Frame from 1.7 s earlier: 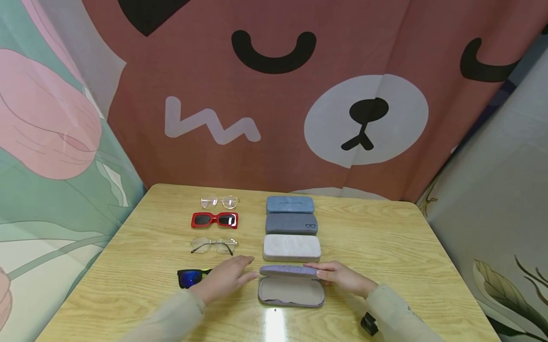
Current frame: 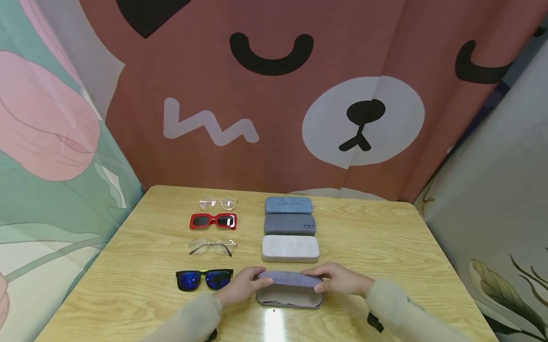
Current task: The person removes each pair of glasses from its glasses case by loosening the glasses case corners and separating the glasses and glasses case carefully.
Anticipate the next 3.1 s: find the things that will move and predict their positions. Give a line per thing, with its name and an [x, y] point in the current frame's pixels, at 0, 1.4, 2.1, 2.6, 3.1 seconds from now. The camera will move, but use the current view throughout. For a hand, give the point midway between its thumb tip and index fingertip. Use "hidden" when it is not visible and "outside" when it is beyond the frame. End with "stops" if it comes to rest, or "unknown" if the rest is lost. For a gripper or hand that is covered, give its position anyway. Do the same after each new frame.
purple glasses case: [289, 288] [288, 283] [293, 276] stops

